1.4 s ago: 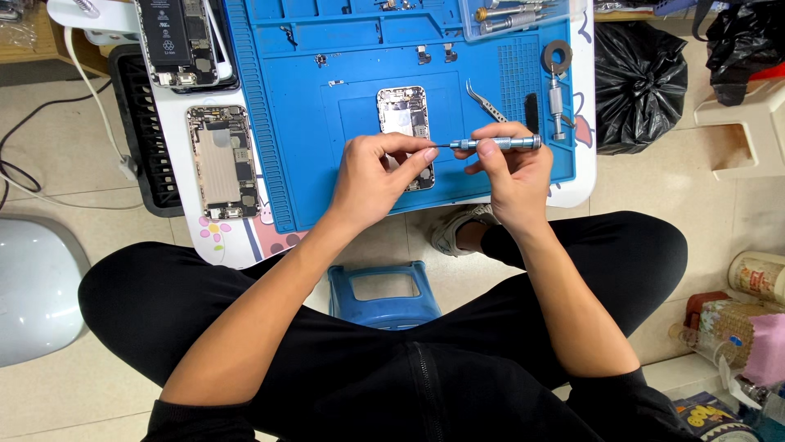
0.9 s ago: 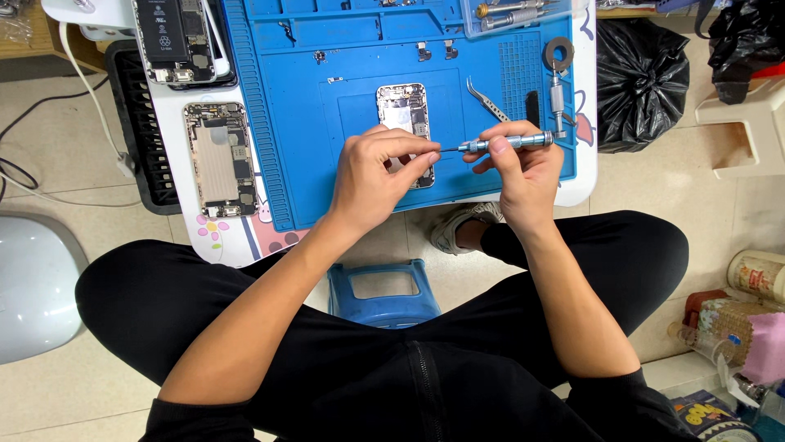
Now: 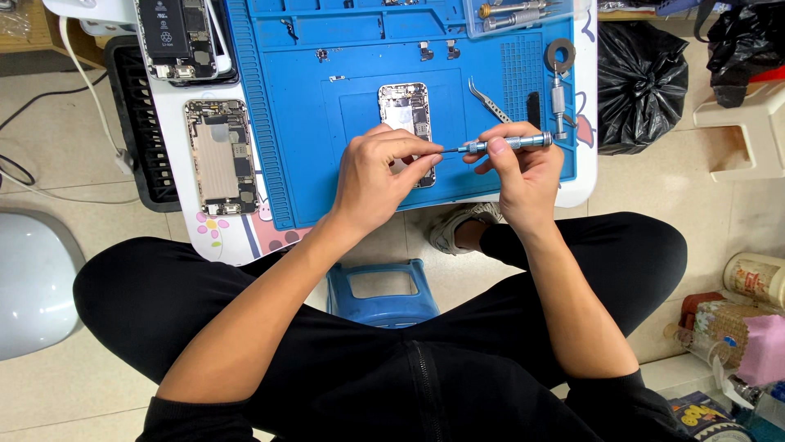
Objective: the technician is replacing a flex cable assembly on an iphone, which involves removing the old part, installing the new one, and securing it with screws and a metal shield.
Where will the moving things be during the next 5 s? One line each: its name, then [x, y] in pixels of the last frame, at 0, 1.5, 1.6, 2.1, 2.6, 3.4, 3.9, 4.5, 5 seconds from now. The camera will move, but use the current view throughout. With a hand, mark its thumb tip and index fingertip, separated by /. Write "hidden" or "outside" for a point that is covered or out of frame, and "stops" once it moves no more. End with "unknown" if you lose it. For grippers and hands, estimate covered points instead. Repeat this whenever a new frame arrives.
blue-silver precision screwdriver: [503, 144] [466, 145] [466, 145] [464, 146] [461, 147] [462, 145] [457, 143] stops
left hand: [433, 154]/[442, 148] [420, 188]/[422, 151] [419, 188]/[421, 151] [419, 187]/[422, 150] [420, 188]/[423, 149] [411, 199]/[422, 166] stops
right hand: [489, 138]/[482, 140] [448, 142]/[452, 143] [447, 144]/[452, 146] [446, 146]/[450, 146] [442, 146]/[446, 146] [443, 144]/[445, 145] [434, 140]/[437, 141] [434, 139]/[441, 109] [440, 139]/[441, 133]

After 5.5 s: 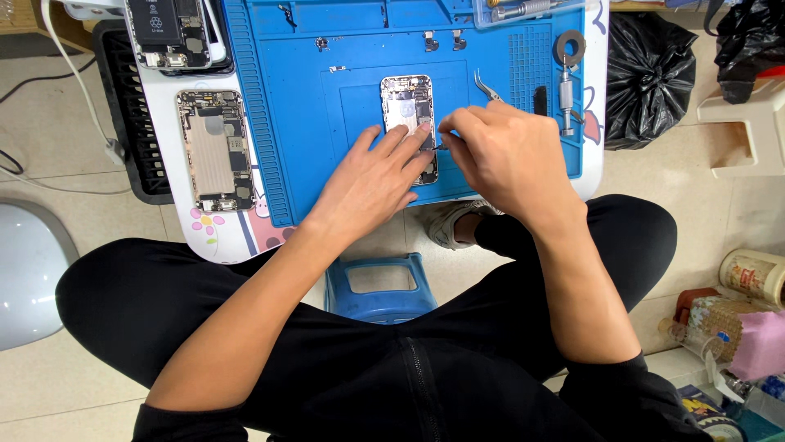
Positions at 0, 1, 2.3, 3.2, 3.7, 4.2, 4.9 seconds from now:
blue-silver precision screwdriver: [451, 145] [450, 139] hidden hidden hidden hidden [471, 157]
right hand: [451, 132]/[453, 133] [448, 137]/[454, 139] [459, 144]/[466, 147] [456, 146]/[462, 149] [455, 143]/[463, 143] [453, 145]/[456, 145] [461, 146]/[457, 141]

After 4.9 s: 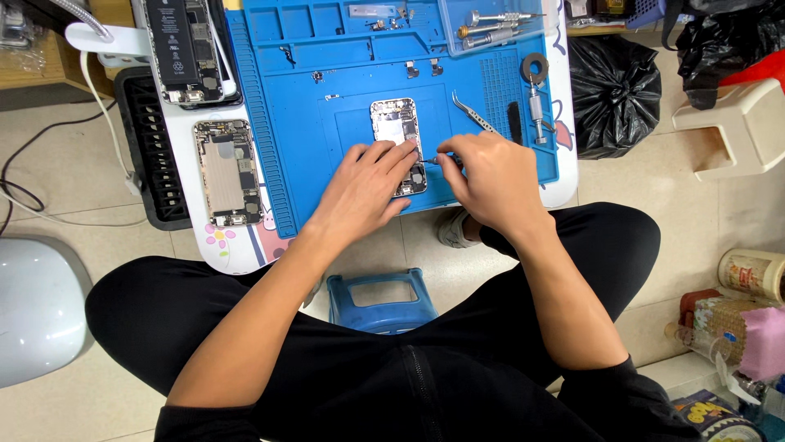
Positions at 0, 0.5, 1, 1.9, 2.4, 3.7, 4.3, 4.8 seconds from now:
blue-silver precision screwdriver: [451, 160] [543, 111] [549, 110] [528, 109] [514, 112] stops
open iPhone housing with logic board: [397, 145] [398, 144] [397, 145] [395, 146] [393, 149] [393, 122] [389, 126] [390, 132]
left hand: [405, 204]/[413, 160] [405, 202]/[410, 153] [407, 200]/[413, 150] [399, 195]/[408, 100] [405, 195]/[405, 101] [411, 157]/[402, 132] [414, 163]/[410, 150] [408, 167]/[404, 156]
right hand: [445, 153]/[441, 150] [536, 113]/[542, 97] [545, 107]/[552, 98] [517, 106]/[520, 98] [425, 171]/[421, 167] [422, 153]/[418, 152] [416, 159]/[414, 155] [418, 163]/[415, 161]

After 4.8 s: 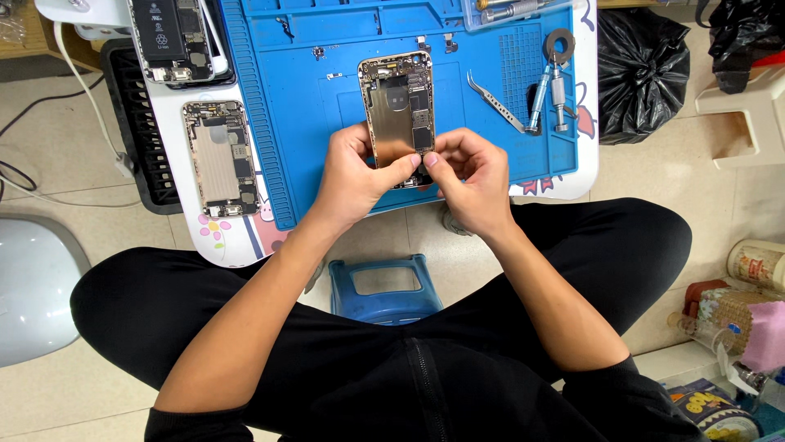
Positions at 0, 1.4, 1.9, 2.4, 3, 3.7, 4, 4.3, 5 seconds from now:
open iPhone housing with logic board: [400, 120] [417, 132] [418, 133] [415, 129] [417, 131] [414, 134] [400, 121] stops
right hand: [429, 155]/[427, 153] [431, 162]/[437, 165] [432, 162]/[437, 165] [431, 160]/[433, 163] [431, 161]/[433, 162] [434, 163]/[437, 166] [437, 152]/[430, 149] stops

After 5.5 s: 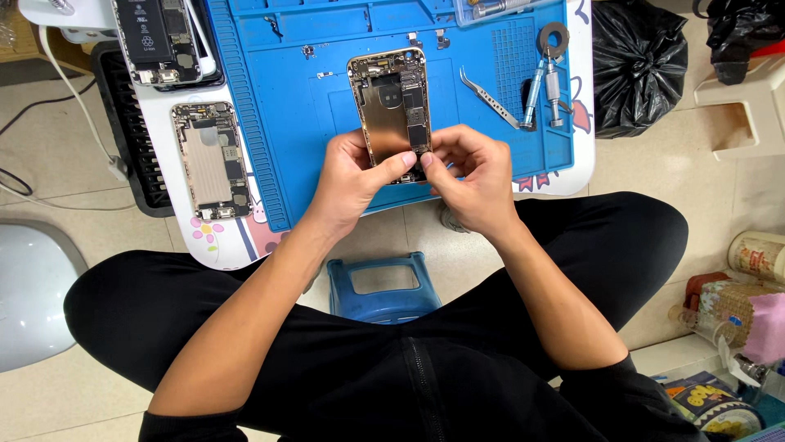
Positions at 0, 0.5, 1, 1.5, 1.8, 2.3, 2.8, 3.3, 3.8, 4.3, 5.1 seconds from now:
open iPhone housing with logic board: [392, 117] [387, 120] [385, 123] [384, 123] [386, 124] [387, 125] [387, 121] [384, 108] [379, 101] [380, 103] [384, 106]
curved metal tweezers: [491, 99] [491, 99] [491, 99] [491, 99] [491, 99] [491, 99] [490, 104] [475, 102] [481, 142] [507, 153] [475, 155]
left hand: [418, 159]/[415, 142] [420, 160]/[414, 143] [418, 160]/[412, 141] [416, 160]/[410, 141] [416, 158]/[410, 139] [408, 163]/[404, 151] [414, 157]/[404, 139] [410, 143]/[395, 121] [416, 141]/[405, 127] [415, 140]/[406, 132] [410, 147]/[405, 137]
right hand: [425, 154]/[422, 146] [421, 156]/[417, 148] [417, 157]/[415, 149] [417, 157]/[415, 150] [416, 157]/[414, 150] [414, 162]/[410, 156] [468, 95]/[460, 89] [463, 102]/[471, 93] [520, 138]/[489, 86] [472, 147]/[462, 122] [435, 147]/[438, 148]

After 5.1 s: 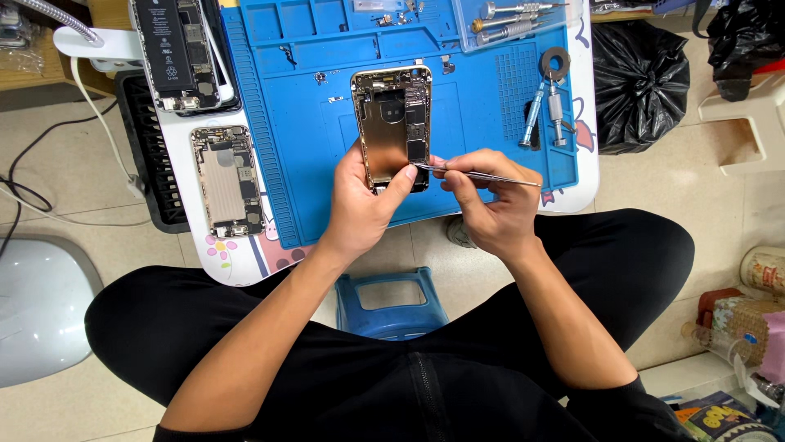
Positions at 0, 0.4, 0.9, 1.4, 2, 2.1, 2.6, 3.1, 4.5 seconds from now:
open iPhone housing with logic board: [394, 130] [392, 130] [391, 130] [393, 132] [394, 132] [393, 132] [393, 136] [404, 142] [399, 137]
curved metal tweezers: [481, 176] [481, 177] [479, 182] [480, 186] [481, 187] [480, 188] [469, 183] [475, 179] [483, 196]
left hand: [418, 169]/[413, 159] [415, 168]/[409, 160] [416, 165]/[416, 148] [418, 164]/[417, 154] [426, 163]/[421, 155] [426, 164]/[420, 155] [422, 163]/[413, 153] [434, 168]/[424, 157] [430, 167]/[422, 161]
right hand: [443, 169]/[446, 170] [444, 170]/[446, 173] [441, 171]/[444, 172] [442, 175]/[444, 178] [442, 176]/[442, 178] [442, 175]/[442, 178] [438, 169]/[434, 172] [445, 172]/[439, 176] [449, 181]/[445, 187]

